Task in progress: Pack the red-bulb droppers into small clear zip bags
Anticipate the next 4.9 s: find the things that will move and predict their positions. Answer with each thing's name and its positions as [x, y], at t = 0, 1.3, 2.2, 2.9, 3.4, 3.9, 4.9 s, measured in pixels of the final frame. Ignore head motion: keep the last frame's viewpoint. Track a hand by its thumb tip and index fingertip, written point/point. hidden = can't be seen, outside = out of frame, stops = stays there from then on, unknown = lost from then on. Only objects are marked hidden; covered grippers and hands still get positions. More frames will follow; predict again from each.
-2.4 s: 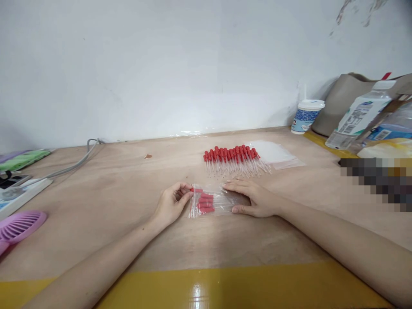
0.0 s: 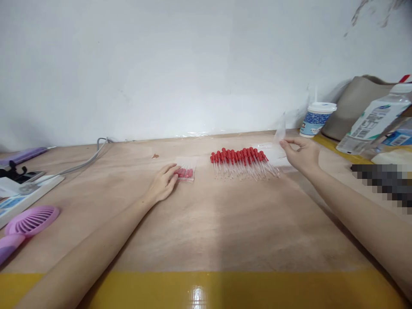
small clear zip bag: [281, 134] [238, 201] [235, 207] [233, 199] [230, 199] stops
red-bulb dropper: hidden hidden hidden hidden hidden [213, 164] [197, 186]
left hand: [178, 174]/[182, 168] [186, 176]/[189, 175] [183, 181]/[187, 178] [213, 220]/[226, 206] [203, 195]/[209, 199] [215, 153]/[212, 156] [189, 177]/[183, 174]
right hand: [282, 142]/[280, 141] [240, 212]/[229, 202] [239, 215]/[230, 197] [233, 215]/[226, 190] [240, 210]/[230, 186] stops

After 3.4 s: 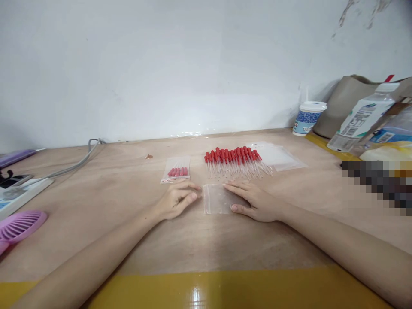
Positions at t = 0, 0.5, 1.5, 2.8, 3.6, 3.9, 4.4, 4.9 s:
red-bulb dropper: hidden [208, 164] [190, 187] [219, 202] [220, 198] stops
red-bulb dropper: hidden hidden hidden hidden hidden hidden [207, 166] [192, 169]
left hand: [196, 195]/[202, 199] [210, 153]/[207, 156] [182, 178]/[176, 174] [210, 205]/[208, 200] [210, 201]/[210, 196] [205, 200]/[197, 194] [208, 157]/[202, 157] [188, 157]/[187, 150]
right hand: [233, 210]/[224, 186] [233, 210]/[224, 187] [233, 209]/[224, 187] [228, 213]/[219, 188] [237, 218]/[225, 186] stops

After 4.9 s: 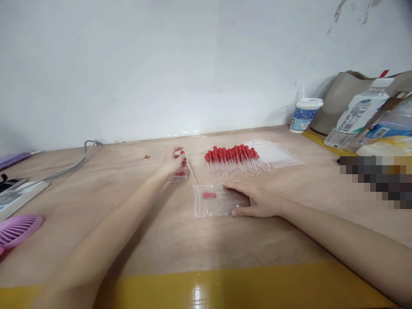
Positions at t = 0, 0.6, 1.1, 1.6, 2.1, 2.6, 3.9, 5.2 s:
red-bulb dropper: [189, 168] [176, 186] [175, 186] [190, 189] [212, 196] [213, 200] [218, 200] [218, 200]
left hand: [186, 156]/[184, 150] [169, 180]/[165, 175] [165, 180]/[161, 175] [186, 189]/[183, 183] [200, 197]/[195, 194] [209, 211]/[210, 198] [194, 197]/[197, 194] [164, 168]/[161, 173]

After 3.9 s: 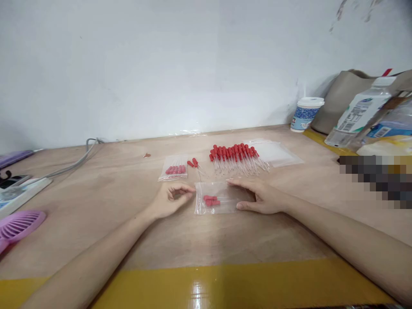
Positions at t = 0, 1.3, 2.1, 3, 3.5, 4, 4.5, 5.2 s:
red-bulb dropper: hidden [174, 180] [204, 193] [214, 195] [214, 195] [214, 195] [214, 195] hidden
red-bulb dropper: [194, 169] [194, 169] [194, 169] [194, 169] [195, 168] [165, 176] [182, 186] [201, 189]
left hand: [193, 195]/[196, 192] [164, 166]/[161, 171] [196, 195]/[192, 189] [189, 184]/[185, 184] [196, 165]/[189, 165] [153, 170]/[147, 170] [169, 184]/[163, 183] [192, 189]/[185, 188]

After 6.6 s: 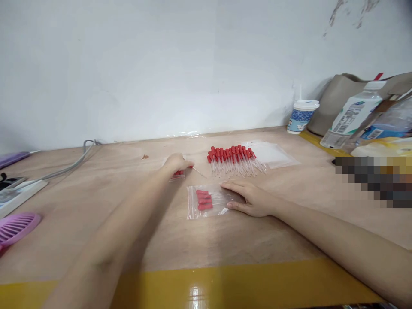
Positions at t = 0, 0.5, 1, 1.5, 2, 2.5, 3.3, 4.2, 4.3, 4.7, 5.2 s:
red-bulb dropper: [196, 171] [166, 179] [175, 187] [178, 195] [184, 189] [198, 190] [210, 189] [213, 187] [213, 187] [213, 187] hidden
left hand: [195, 166]/[187, 164] [156, 171]/[152, 170] [166, 185]/[160, 185] [172, 188]/[165, 188] [176, 188]/[169, 188] [192, 192]/[187, 189] [198, 196]/[197, 190] [193, 204]/[203, 186] [194, 204]/[203, 186] [189, 184]/[189, 183] [208, 206]/[203, 197]

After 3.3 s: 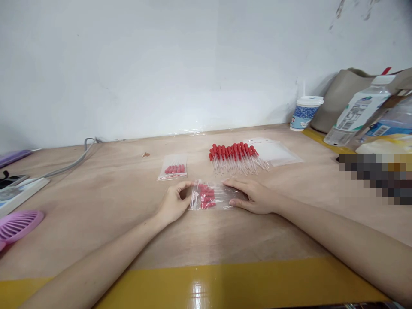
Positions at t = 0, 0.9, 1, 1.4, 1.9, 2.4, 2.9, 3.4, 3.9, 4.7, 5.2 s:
small clear zip bag: [214, 196] [216, 195] [216, 194] [216, 195] [213, 202] [177, 159] [167, 163] [165, 162] [161, 165] stops
small clear zip bag: hidden hidden hidden hidden hidden hidden [268, 151] [221, 185] [219, 201] [219, 195] [219, 195]
left hand: [200, 194]/[199, 188] [195, 201]/[205, 184] [196, 202]/[205, 184] [190, 182]/[191, 181] [210, 204]/[205, 195] [181, 161]/[174, 160] [184, 165]/[182, 163] [175, 166]/[175, 164] [201, 216]/[210, 214] [201, 200]/[205, 207] [176, 174]/[179, 165]
right hand: [232, 204]/[223, 185] [234, 204]/[224, 185] [233, 203]/[226, 183] [234, 203]/[224, 189] [234, 204]/[224, 190] [270, 153]/[269, 150] [277, 155]/[278, 156] [244, 182]/[234, 185] [233, 209]/[220, 194] [231, 205]/[220, 182] unknown

